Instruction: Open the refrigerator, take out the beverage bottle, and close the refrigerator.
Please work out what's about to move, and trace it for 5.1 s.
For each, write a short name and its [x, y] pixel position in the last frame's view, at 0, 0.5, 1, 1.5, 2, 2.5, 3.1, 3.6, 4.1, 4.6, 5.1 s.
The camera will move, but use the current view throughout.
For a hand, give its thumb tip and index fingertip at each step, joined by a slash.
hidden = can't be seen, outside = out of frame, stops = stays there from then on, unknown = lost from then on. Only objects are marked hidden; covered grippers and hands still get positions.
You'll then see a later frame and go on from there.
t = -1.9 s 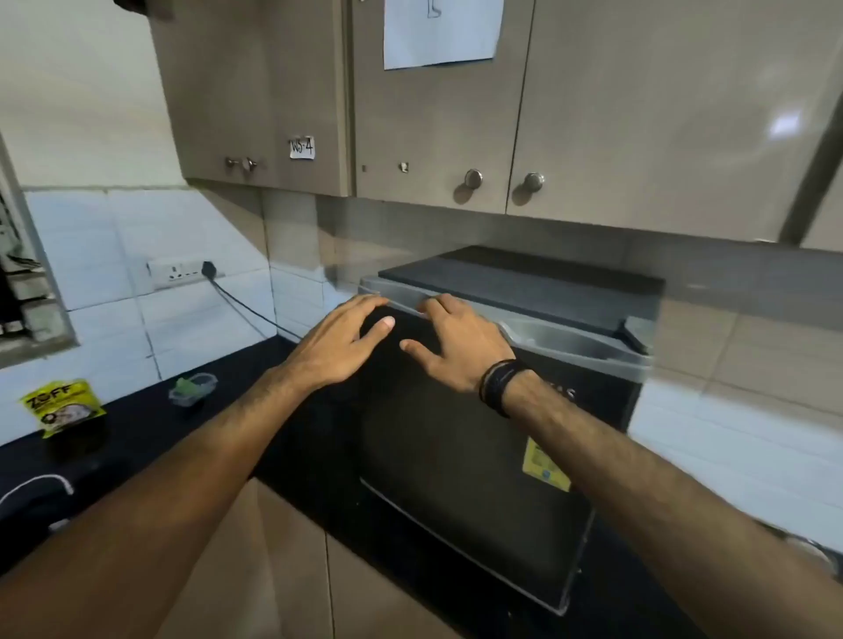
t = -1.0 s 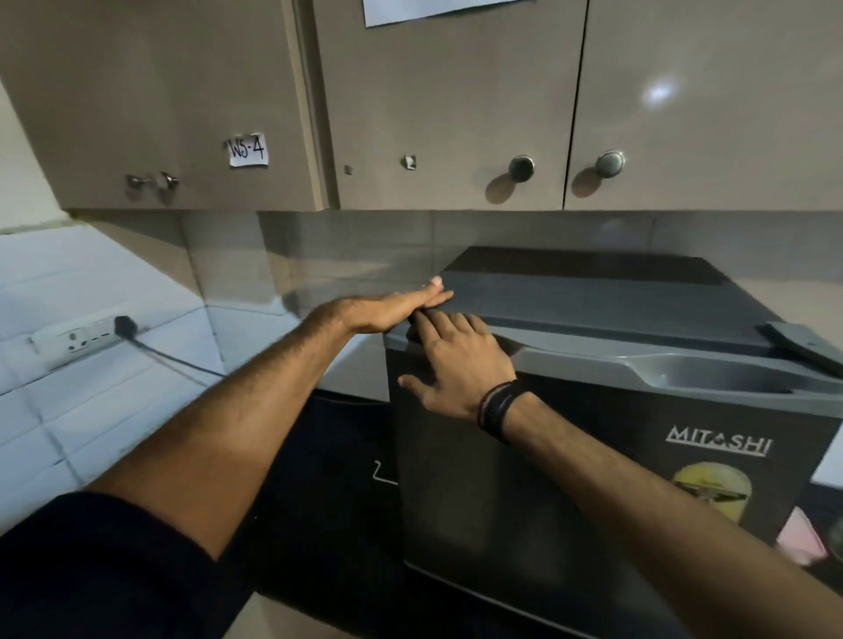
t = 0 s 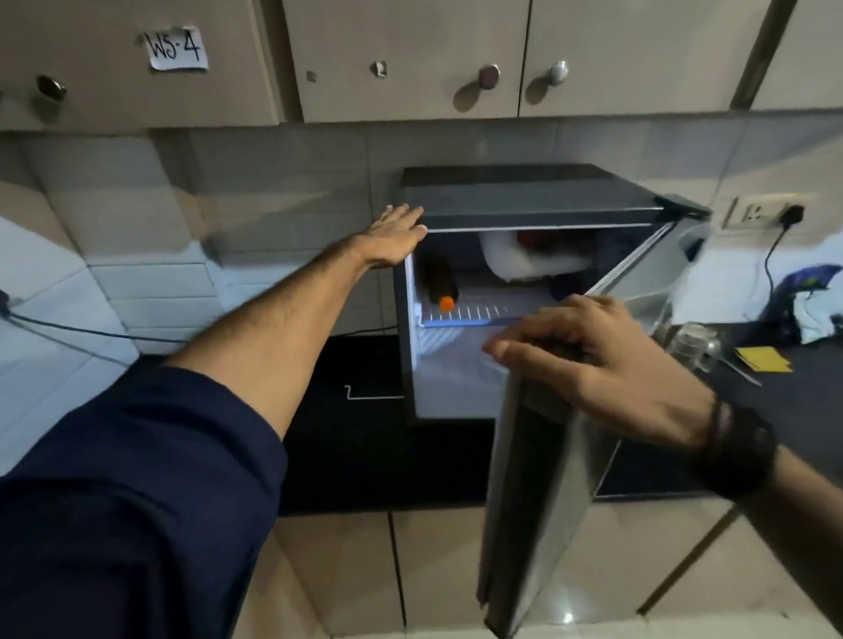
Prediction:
dark grey mini fridge door: [580, 428] [679, 443] [679, 443] [679, 443] [679, 443] [679, 443] [679, 443] [647, 480] [545, 378] [522, 340] [514, 343]
plastic bottle of amber drink: [439, 282] [439, 282] [439, 282] [433, 277] [438, 280] [443, 309] [440, 385] [440, 443] [361, 415] [384, 389] [479, 401]
orange bottle cap: [447, 303] [447, 303] [447, 303] [441, 299] [451, 291] [483, 267] [467, 324] [452, 363] [367, 335] [397, 324] [495, 343]
left hand: [421, 228]/[414, 211] [429, 225]/[420, 205] [434, 223]/[433, 200] [432, 221]/[435, 199] [434, 218]/[437, 196] [446, 301]/[443, 211] [465, 398]/[461, 366] [472, 455]/[451, 404] [396, 417]/[376, 381] [420, 394]/[399, 353] [508, 411]/[494, 374]
right hand: [498, 346]/[500, 365] [457, 423]/[482, 356] [420, 350]/[446, 326] [429, 309]/[445, 297] [447, 286]/[455, 285] [474, 265]/[486, 266] [467, 327]/[507, 296] [681, 371]/[684, 417] [425, 303]/[437, 266] [430, 293]/[419, 227] [550, 348]/[517, 299]

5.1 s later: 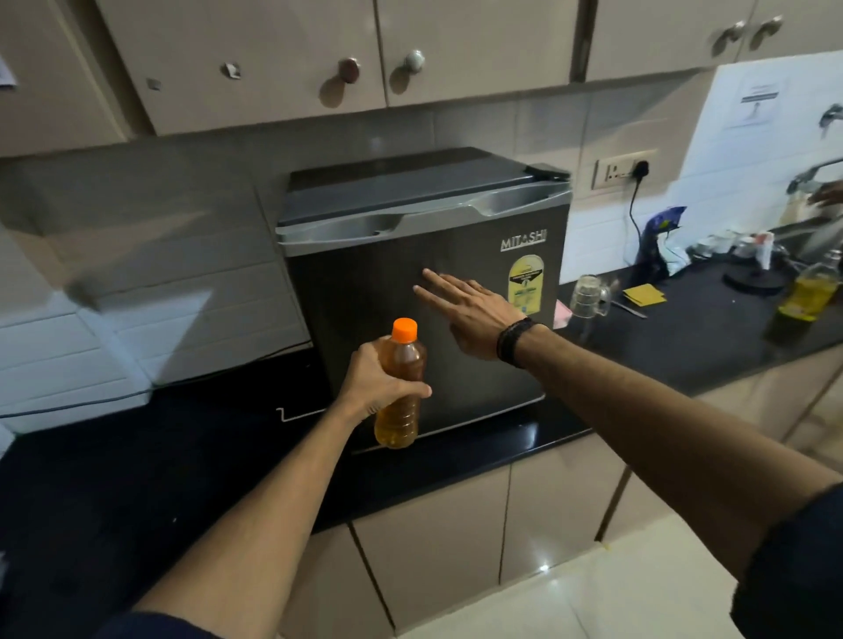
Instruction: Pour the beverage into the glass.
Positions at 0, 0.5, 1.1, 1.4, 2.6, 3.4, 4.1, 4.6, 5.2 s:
plastic bottle of amber drink: [399, 389] [588, 374] [614, 340] [603, 328] [595, 327] stops
orange bottle cap: [404, 329] [583, 321] [606, 309] [593, 303] stops
clear glass mug: [590, 298] [590, 298] [590, 298] [590, 298] [592, 290] [622, 308] [645, 327] [649, 328] [659, 316]
left hand: [429, 391]/[410, 360] [624, 373]/[588, 344] [639, 334]/[602, 322] [624, 323]/[588, 316] [631, 338]/[620, 345] [607, 296]/[616, 325] [680, 337]/[644, 317] [655, 343]/[621, 319] [608, 294]/[594, 297]
right hand: [457, 324]/[417, 283] [658, 383]/[638, 354] [692, 338]/[677, 319] [673, 317]/[659, 302] [615, 302]/[610, 295] [647, 313]/[645, 319] [667, 328]/[652, 320] [667, 325]/[653, 315] [607, 331]/[585, 306]

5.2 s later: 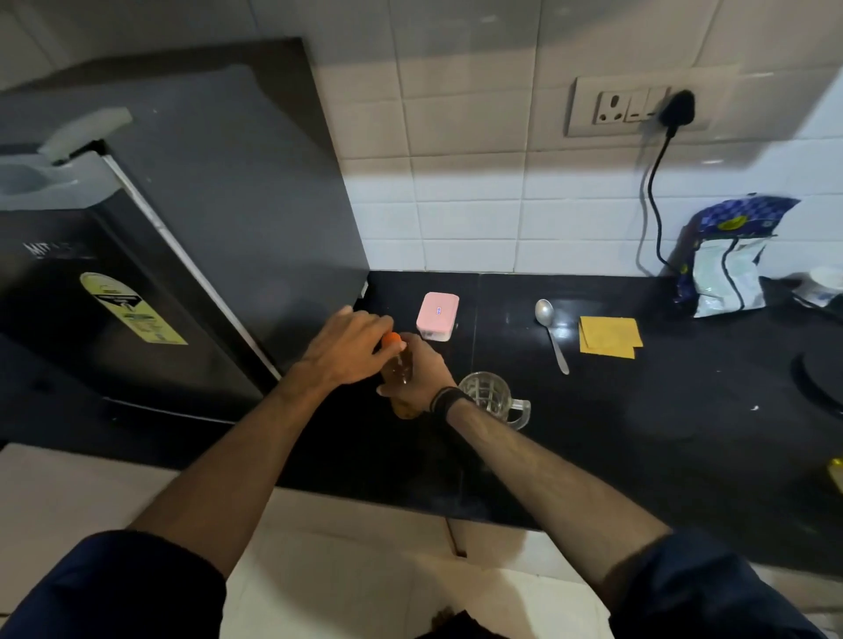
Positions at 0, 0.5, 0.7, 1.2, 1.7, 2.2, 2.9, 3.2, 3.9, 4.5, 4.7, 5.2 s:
plastic bottle of amber drink: [400, 379] [396, 388] [397, 388] [400, 397] [398, 393] [400, 393] [399, 394] [402, 395] [413, 419] [435, 448] [458, 455] [557, 424]
orange bottle cap: [391, 341] hidden hidden hidden [391, 358] [393, 356] [392, 361] [397, 360] [381, 406] [399, 428] stops
left hand: [402, 341]/[383, 337] [403, 336]/[384, 342] [399, 334]/[376, 345] [405, 345]/[378, 356] [388, 363]/[389, 347] [394, 361]/[398, 346] [389, 358]/[395, 349] [400, 366]/[410, 352] [384, 418]/[379, 409] [413, 441]/[409, 400] [441, 439]/[427, 384] [506, 447]/[475, 382]
right hand: [378, 393]/[399, 340] [372, 385]/[391, 363] [372, 386]/[390, 354] [378, 399]/[392, 360] [374, 398]/[391, 367] [376, 398]/[391, 362] [376, 401]/[390, 366] [378, 401]/[393, 365] [394, 430]/[407, 395] [413, 466]/[431, 421] [438, 466]/[455, 423] [530, 439]/[545, 391]

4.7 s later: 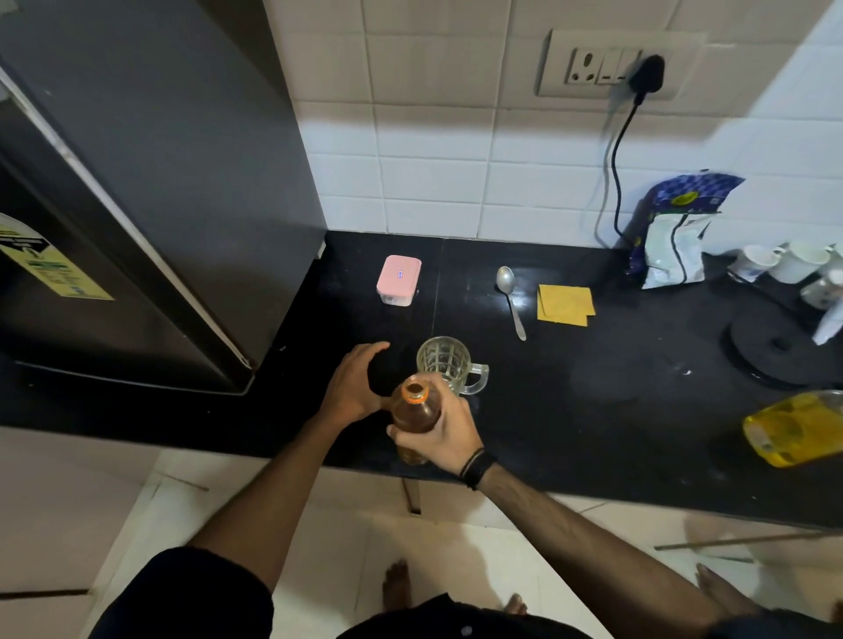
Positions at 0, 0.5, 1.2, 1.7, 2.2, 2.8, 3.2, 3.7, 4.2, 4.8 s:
plastic bottle of amber drink: [415, 418] [515, 388] [529, 370] [534, 364] [537, 357] [538, 352] [537, 350] [536, 346] [536, 344] [537, 339]
left hand: [399, 403]/[385, 348] [462, 409]/[434, 347] [470, 402]/[433, 357] stops
right hand: [395, 428]/[413, 386] [486, 401]/[503, 355] [503, 395]/[494, 343] [512, 385]/[493, 335] [513, 377]/[493, 329] [516, 371]/[494, 325] [515, 369]/[493, 324] [516, 363]/[492, 320] [517, 357]/[492, 318] [516, 354]/[489, 312]

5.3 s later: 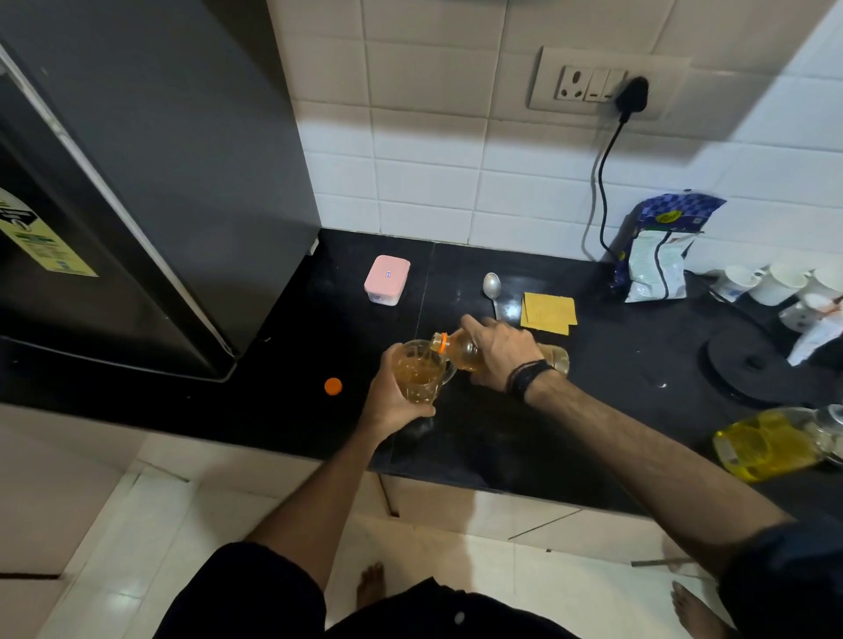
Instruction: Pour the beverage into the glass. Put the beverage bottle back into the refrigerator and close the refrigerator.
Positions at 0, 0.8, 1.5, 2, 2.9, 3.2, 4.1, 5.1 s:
plastic bottle of amber drink: [501, 356] [430, 425] [310, 360] [312, 356] [322, 362] [325, 365] [327, 364] [318, 373]
orange bottle cap: [333, 386] [339, 392] [291, 301] [292, 318] [302, 320] [308, 329] [313, 326] [298, 337]
left hand: [437, 411]/[407, 351] [342, 393]/[343, 377] [309, 311]/[310, 311] [304, 330]/[311, 325] [321, 321]/[294, 311] [321, 348]/[331, 320] [312, 339]/[315, 328] [336, 380]/[320, 355]
right hand: [474, 376]/[467, 327] [405, 443]/[416, 389] [279, 365]/[308, 327] [285, 366]/[309, 326] [297, 374]/[318, 334] [300, 377]/[318, 329] [302, 377]/[319, 335] [337, 396]/[325, 365]

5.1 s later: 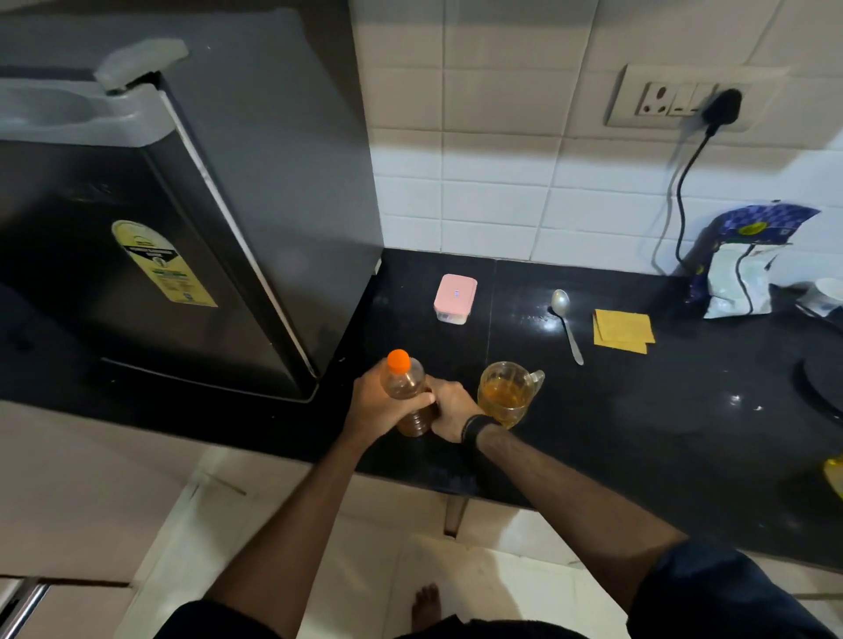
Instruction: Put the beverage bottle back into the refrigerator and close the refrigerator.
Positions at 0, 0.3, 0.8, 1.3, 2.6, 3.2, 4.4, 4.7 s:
dark grey mini fridge door: [125, 250] [125, 250] [125, 250] [125, 250] [69, 287] outside outside outside
plastic bottle of amber drink: [408, 395] [351, 413] [125, 479] outside outside outside outside outside
orange bottle cap: [398, 361] [324, 372] [66, 429] outside outside outside outside outside
left hand: [430, 404]/[411, 378] [372, 406]/[348, 392] [135, 445]/[99, 446] outside outside outside outside outside
right hand: [425, 419]/[411, 387] [395, 383]/[369, 356] [148, 373]/[105, 353] outside outside outside outside outside

